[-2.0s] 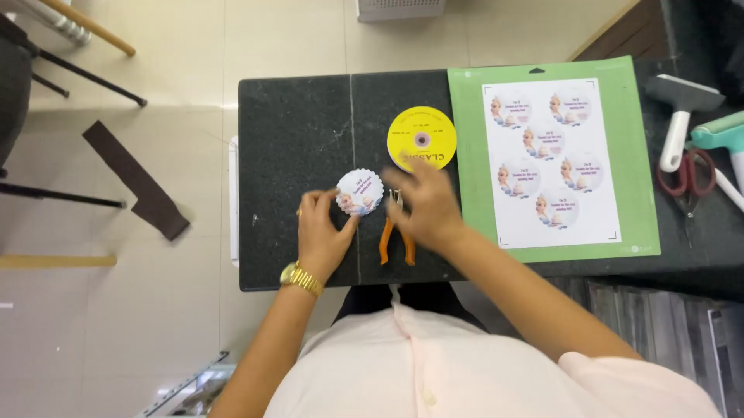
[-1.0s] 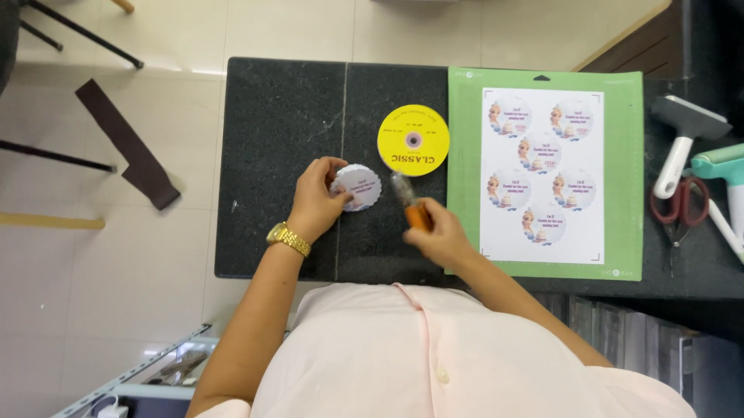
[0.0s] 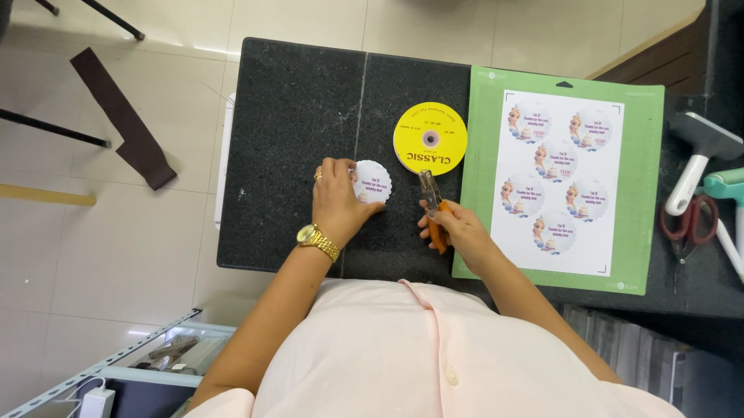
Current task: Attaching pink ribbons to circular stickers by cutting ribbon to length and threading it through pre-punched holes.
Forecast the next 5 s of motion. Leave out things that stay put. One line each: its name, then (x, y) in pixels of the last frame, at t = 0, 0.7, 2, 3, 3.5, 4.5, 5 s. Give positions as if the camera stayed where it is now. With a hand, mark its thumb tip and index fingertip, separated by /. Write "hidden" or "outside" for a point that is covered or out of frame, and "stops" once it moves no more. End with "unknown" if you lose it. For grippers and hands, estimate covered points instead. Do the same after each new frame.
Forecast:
orange-handled hole punch: (434, 208) (434, 172) (433, 195) stops
round scalloped printed tag: (369, 183) (395, 182) (399, 152) stops
left hand: (380, 208)/(353, 168) (402, 182)/(396, 168) (392, 155)/(387, 123) stops
right hand: (429, 214)/(421, 211) (416, 193)/(416, 172) (433, 207)/(424, 202) stops

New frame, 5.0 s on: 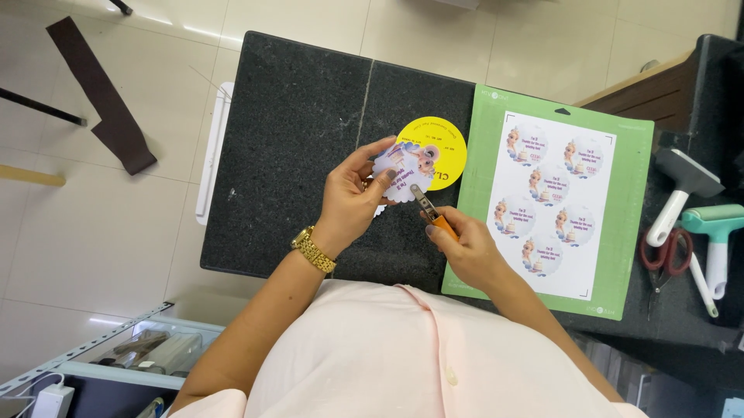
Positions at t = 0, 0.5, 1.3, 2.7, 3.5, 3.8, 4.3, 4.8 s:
orange-handled hole punch: (434, 216) (433, 216) (435, 215) (423, 230) stops
yellow spool of pink ribbon: (431, 152) (431, 152) (431, 152) (431, 152) (436, 148) (435, 154) (419, 134) (433, 148)
round scalloped printed tag: (403, 172) (403, 174) (403, 173) (376, 167) (355, 146) stops
left hand: (395, 172)/(395, 137) (394, 173)/(395, 138) (396, 173)/(395, 139) (365, 165)/(354, 144) (444, 199)/(408, 96) (447, 181)/(414, 105) (376, 99)/(402, 116) (454, 154)/(410, 101)
right hand: (432, 228)/(423, 218) (432, 228)/(423, 220) (430, 228)/(423, 224) (421, 240)/(427, 211) (438, 173)/(436, 104) (445, 158)/(444, 114) (440, 169)/(444, 140) (442, 165)/(445, 145)

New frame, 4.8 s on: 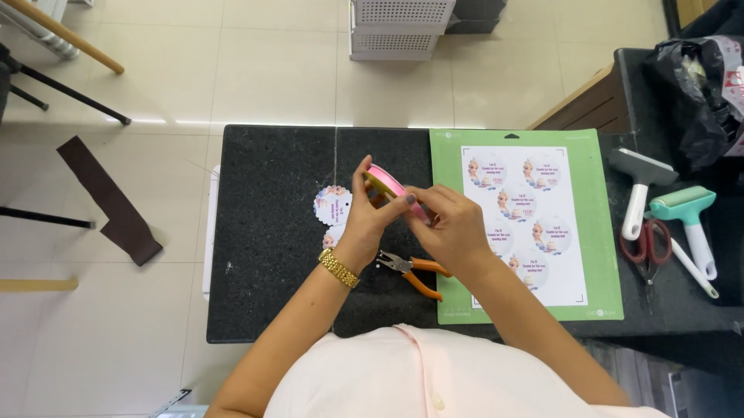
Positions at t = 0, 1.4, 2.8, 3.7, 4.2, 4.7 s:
yellow spool of pink ribbon: (396, 194) (406, 201) (385, 210) (376, 200) (387, 200) (377, 199)
small strip of clear tape: hidden hidden (452, 195) (410, 137) (402, 131) (402, 131)
left hand: (414, 197)/(372, 158) (415, 193)/(388, 164) (383, 197)/(370, 180) (376, 189)/(360, 182) (388, 185)/(369, 175) (387, 195)/(360, 175)
right hand: (407, 207)/(405, 190) (446, 202)/(451, 195) (451, 194)/(460, 198) (408, 132)/(408, 108) (403, 193)/(389, 186) (399, 202)/(394, 197)

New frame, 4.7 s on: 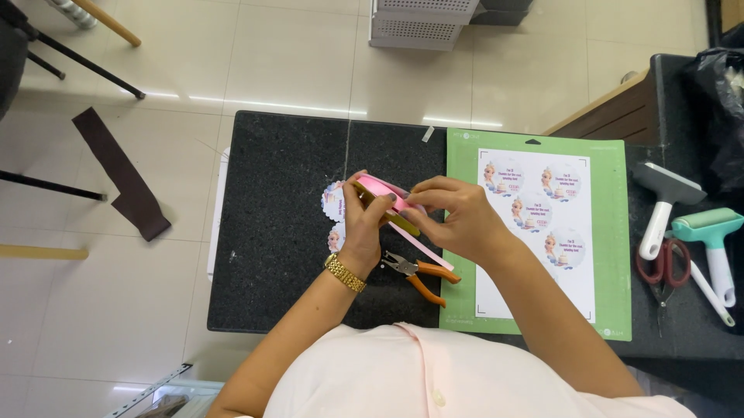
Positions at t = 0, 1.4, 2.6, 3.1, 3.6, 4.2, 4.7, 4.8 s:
yellow spool of pink ribbon: (387, 203) (371, 181) (400, 203) (407, 209) stops
round scalloped printed tag: (338, 201) (338, 201) (338, 201) (345, 201) (341, 193) (375, 186) (385, 191) (385, 192)
left hand: (397, 198)/(371, 174) (355, 166)/(355, 168) (396, 207)/(387, 209) (362, 223)/(343, 190) (354, 200)/(348, 196) (369, 195)/(362, 178) (375, 197)/(372, 175) (372, 198)/(377, 181)
right hand: (410, 208)/(405, 202) (416, 135)/(420, 135) (495, 275)/(496, 294) (441, 196)/(428, 184) (435, 181)/(424, 173) (398, 190)/(398, 190) (392, 193)/(397, 191) (392, 196)/(395, 187)

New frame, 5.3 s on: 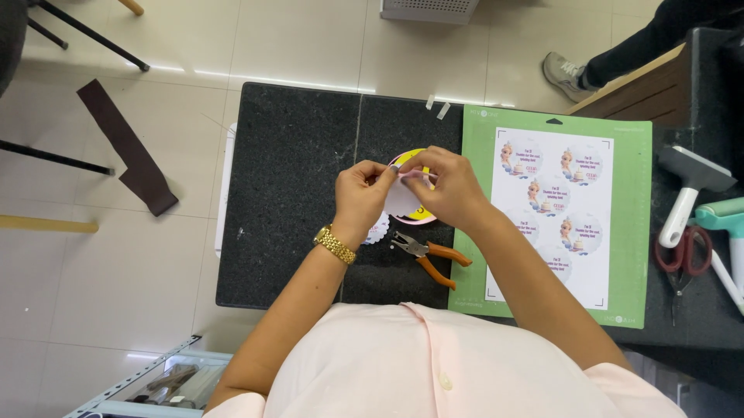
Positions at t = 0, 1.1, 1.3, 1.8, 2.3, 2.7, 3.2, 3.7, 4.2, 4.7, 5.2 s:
round scalloped printed tag: (402, 193) (407, 177) (412, 178) (413, 180) (416, 180) (411, 179) (404, 200) (386, 191) (369, 188) (376, 189) (379, 186)
left hand: (393, 172)/(396, 174) (398, 177)/(393, 150) (402, 179)/(400, 149) (408, 185)/(411, 155) (407, 188)/(415, 158) (393, 172)/(403, 162) (395, 187)/(400, 188) (381, 185)/(381, 190) (363, 187)/(362, 195) (354, 182)/(356, 188) (345, 181)/(350, 184)
right hand: (409, 181)/(402, 172) (411, 173)/(410, 168) (410, 172)/(412, 168) (411, 175)/(417, 169) (422, 174)/(421, 170) (411, 171)/(409, 171) (405, 187)/(399, 184) (379, 199)/(374, 183) (371, 202)/(362, 184) (377, 201)/(366, 181) (378, 195)/(368, 174)

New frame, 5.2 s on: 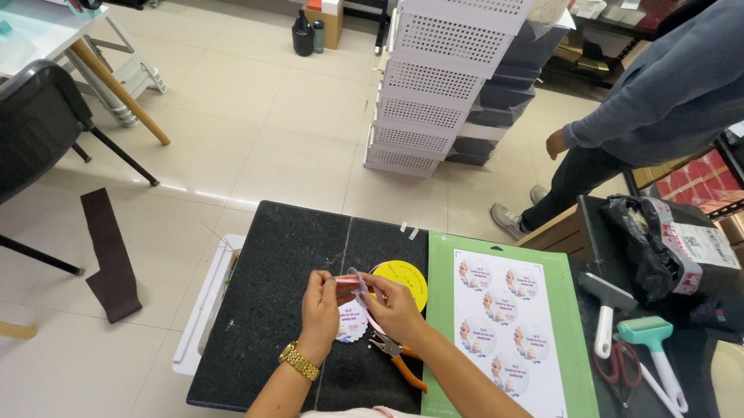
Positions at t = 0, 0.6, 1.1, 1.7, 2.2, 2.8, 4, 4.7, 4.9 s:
round scalloped printed tag: (360, 287) (391, 267) (381, 271) (382, 275) (375, 270) (350, 310) (323, 307) (306, 315) (305, 314)
left hand: (333, 279)/(337, 282) (176, 223)/(143, 200) (379, 270)/(373, 253) (377, 261)/(384, 257) (341, 229)/(344, 231) (380, 257)/(383, 251) (341, 308)/(344, 295) (325, 317)/(327, 299) (324, 315)/(325, 298)
right hand: (360, 292)/(352, 275) (402, 268)/(395, 256) (388, 271)/(382, 258) (387, 267)/(380, 261) (386, 270)/(381, 262) (363, 302)/(357, 293) (386, 270)/(384, 264) (383, 262)/(380, 258) (383, 260)/(379, 257)

